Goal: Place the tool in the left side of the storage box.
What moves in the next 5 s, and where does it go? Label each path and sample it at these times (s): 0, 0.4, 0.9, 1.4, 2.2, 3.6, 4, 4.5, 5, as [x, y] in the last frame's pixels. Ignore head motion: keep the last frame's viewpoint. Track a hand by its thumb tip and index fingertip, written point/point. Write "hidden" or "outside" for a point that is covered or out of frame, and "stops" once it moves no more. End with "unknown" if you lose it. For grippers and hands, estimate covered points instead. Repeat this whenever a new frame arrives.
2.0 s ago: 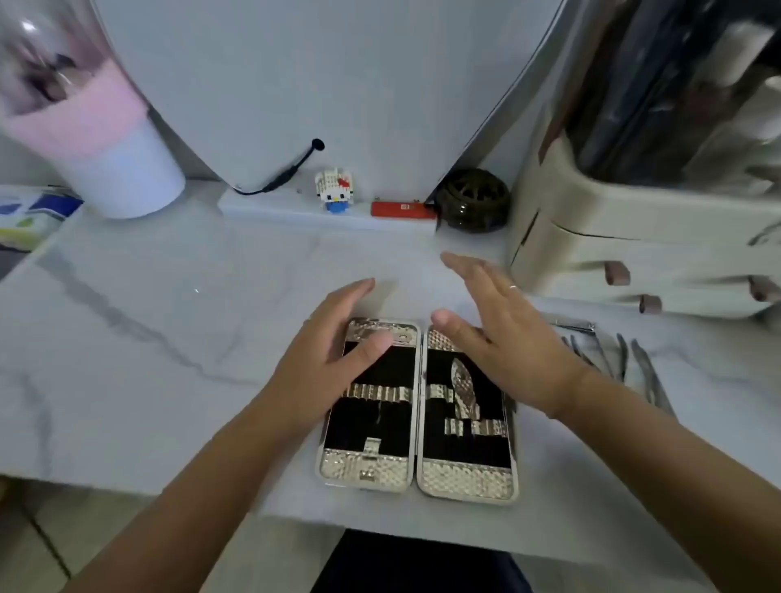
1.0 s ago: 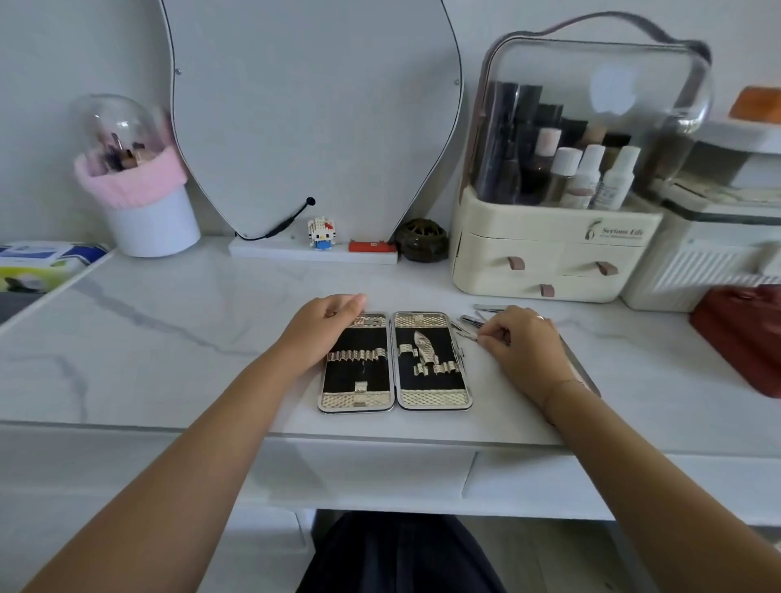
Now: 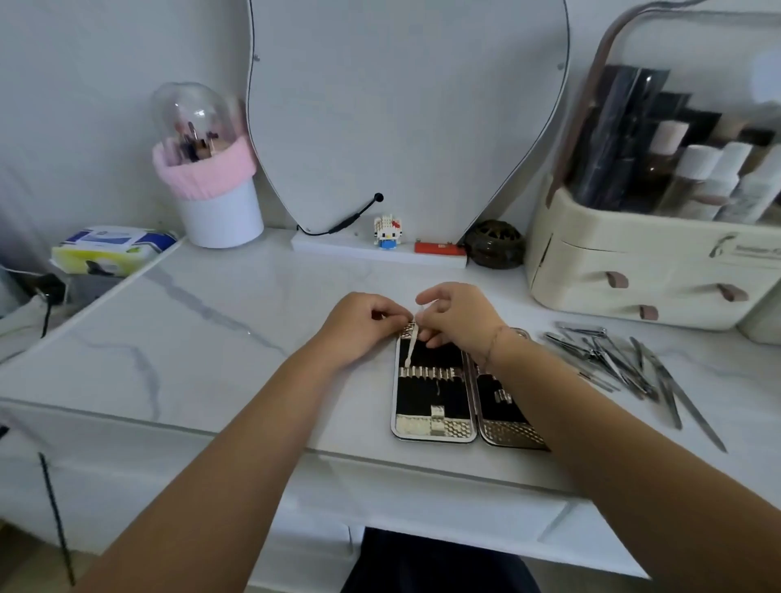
metal cuticle pusher: [412, 342] [412, 342] [414, 343] [412, 346] [409, 370] stops
slim metal manicure tool: hidden hidden hidden hidden hidden [565, 364] [563, 362] [563, 360] [459, 298]
left hand: [406, 320]/[415, 319] [407, 318]/[414, 317] [406, 319]/[414, 318] [408, 318]/[411, 319] [408, 319]/[405, 321] [411, 332]/[421, 322] [408, 338]/[422, 323] [409, 336]/[421, 321] [439, 277]/[442, 286]
right hand: [417, 316]/[416, 304] [414, 316]/[413, 308] [418, 314]/[416, 308] [420, 313]/[411, 313] [408, 327]/[436, 353] [571, 359]/[574, 358] [577, 354]/[581, 363] [586, 346]/[590, 364] [468, 314]/[466, 337]

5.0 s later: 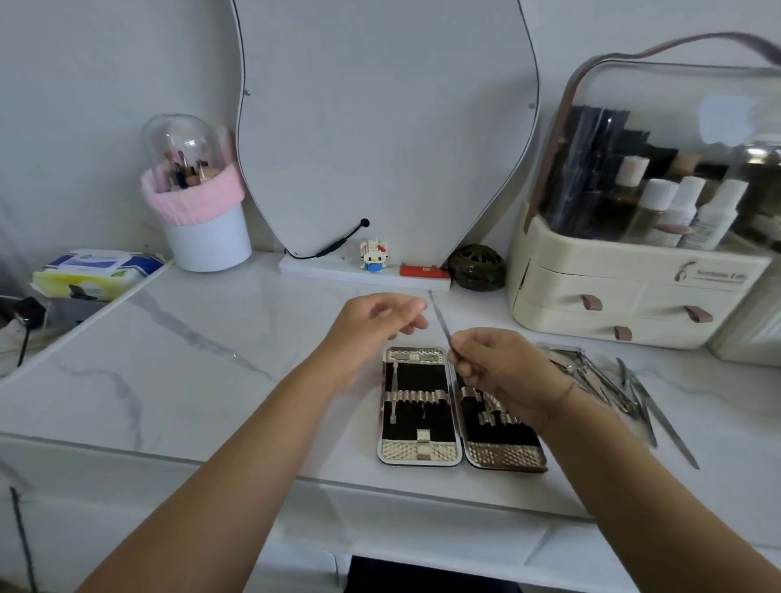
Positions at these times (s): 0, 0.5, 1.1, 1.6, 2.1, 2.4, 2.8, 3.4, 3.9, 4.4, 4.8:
slim metal manicure tool: [442, 322] [415, 358] [404, 364] [400, 393] stops
pointed metal manicure pick: hidden hidden hidden hidden hidden hidden [534, 374] [535, 372] [536, 366] [443, 342] [411, 330]
left hand: [422, 302]/[426, 310] [417, 329]/[415, 335] [393, 345]/[397, 340] [393, 347]/[397, 342] [391, 344]/[397, 342] [391, 341]/[397, 342] [390, 340]/[396, 341] [390, 340]/[396, 341] [391, 341]/[399, 342] [404, 337]/[407, 325] [403, 337]/[405, 340]
right hand: [451, 337]/[449, 359] [408, 317]/[403, 324] [407, 332]/[406, 330] [401, 348]/[402, 360] [530, 350]/[520, 345] [555, 387]/[556, 385] [550, 380]/[555, 386] [539, 369]/[542, 374] [544, 365]/[560, 384] [457, 342]/[459, 351] [426, 311]/[421, 316]

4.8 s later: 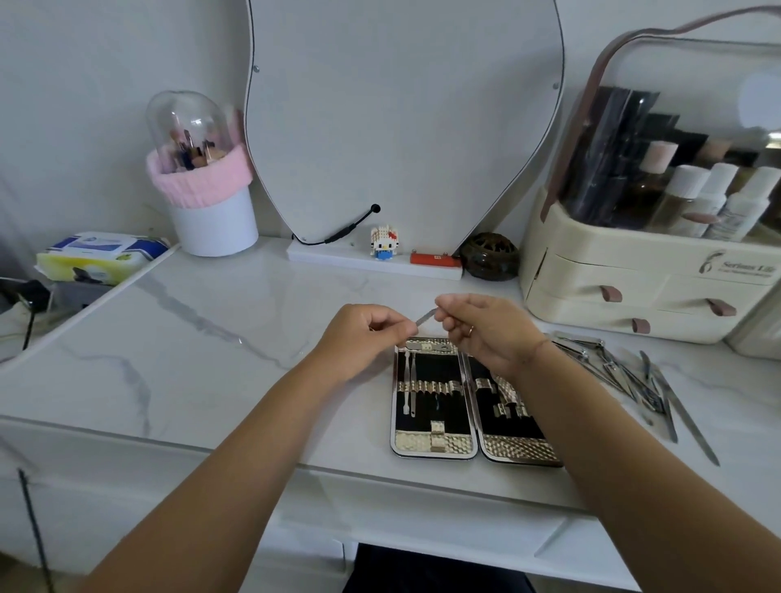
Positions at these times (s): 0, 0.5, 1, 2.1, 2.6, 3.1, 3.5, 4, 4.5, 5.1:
pointed metal manicure pick: [423, 319] [405, 356] [402, 366] [400, 370] [402, 370] [402, 371] [402, 372] [402, 373] stops
left hand: [415, 325]/[417, 329] [396, 326]/[407, 321] [400, 332]/[399, 337] stops
right hand: [439, 300]/[434, 305] [409, 323]/[409, 325] [412, 330]/[399, 330] [419, 334]/[403, 341] [419, 335]/[399, 342] [430, 344]/[396, 342] [430, 338]/[402, 348] [423, 338]/[397, 343] stops

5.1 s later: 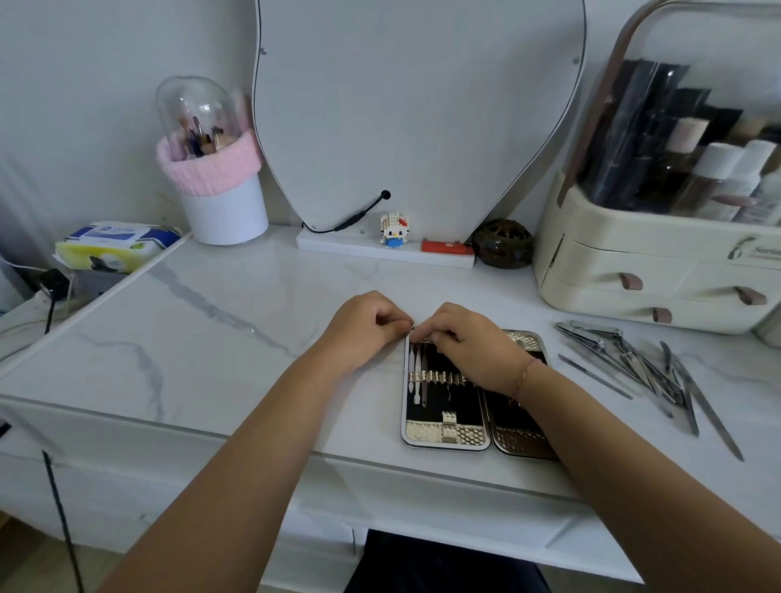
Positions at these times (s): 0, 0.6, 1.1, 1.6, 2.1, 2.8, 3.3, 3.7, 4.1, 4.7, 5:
flat metal manicure stick: [596, 375] [596, 375] [555, 370] [520, 365] [518, 363] [437, 336] [433, 355] [432, 380] stops
right hand: [434, 329]/[408, 337] [431, 333]/[409, 342] [514, 348]/[507, 347] [511, 356]/[525, 369] [521, 355]/[530, 362] [438, 318]/[434, 303] [432, 330]/[434, 324] [430, 337]/[432, 346] [526, 336]/[518, 333] [573, 365]/[583, 378] [580, 364]/[591, 377]

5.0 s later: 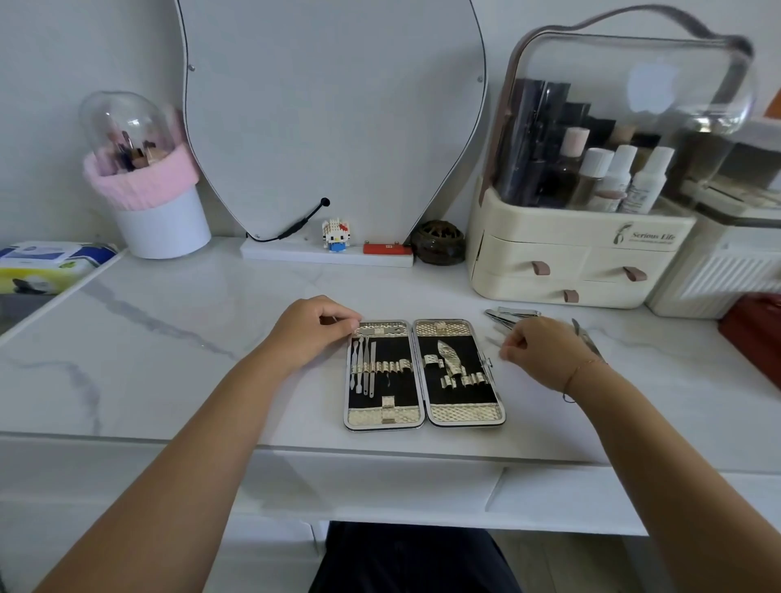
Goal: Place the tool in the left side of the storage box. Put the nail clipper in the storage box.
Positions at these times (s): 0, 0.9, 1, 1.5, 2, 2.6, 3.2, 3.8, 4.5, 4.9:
thin metal manicure blade: [500, 347] [520, 345] [522, 346] [504, 352] [503, 356] [523, 387] [532, 460] [432, 326] [379, 365] [379, 370]
right hand: [503, 343]/[515, 354] [519, 344]/[506, 332] [521, 345]/[509, 332] [507, 353]/[510, 349] [502, 351]/[511, 356] [529, 388]/[522, 389] [534, 454]/[528, 445] [435, 302]/[435, 287] [374, 326]/[375, 333] [384, 313]/[378, 326]

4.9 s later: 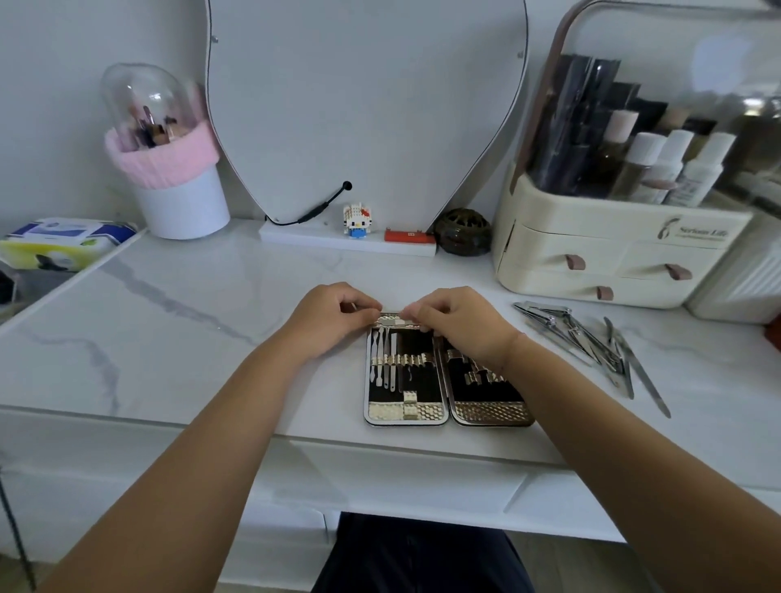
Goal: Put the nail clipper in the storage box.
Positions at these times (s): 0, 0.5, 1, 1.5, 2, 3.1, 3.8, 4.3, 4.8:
wide metal nail file: hidden [557, 338] [538, 344] [471, 324] [457, 339] [462, 367] stops
silver nail clipper: [537, 315] [537, 315] [537, 315] hidden hidden [533, 313] [463, 303] [458, 315] [447, 328]
left hand: [380, 311]/[385, 307] [378, 312]/[383, 308] [378, 313]/[384, 308] [378, 312]/[385, 308] [379, 312]/[385, 308] [376, 313]/[384, 309] [446, 291]/[452, 291] [441, 310]/[457, 303] [420, 321]/[434, 317]
right hand: [407, 304]/[400, 317] [557, 341]/[556, 337] [537, 347]/[542, 344] [468, 309]/[467, 283] [455, 317]/[449, 307] [539, 313]/[540, 315] [473, 301]/[468, 308] [466, 314]/[463, 315] [461, 329]/[461, 324]

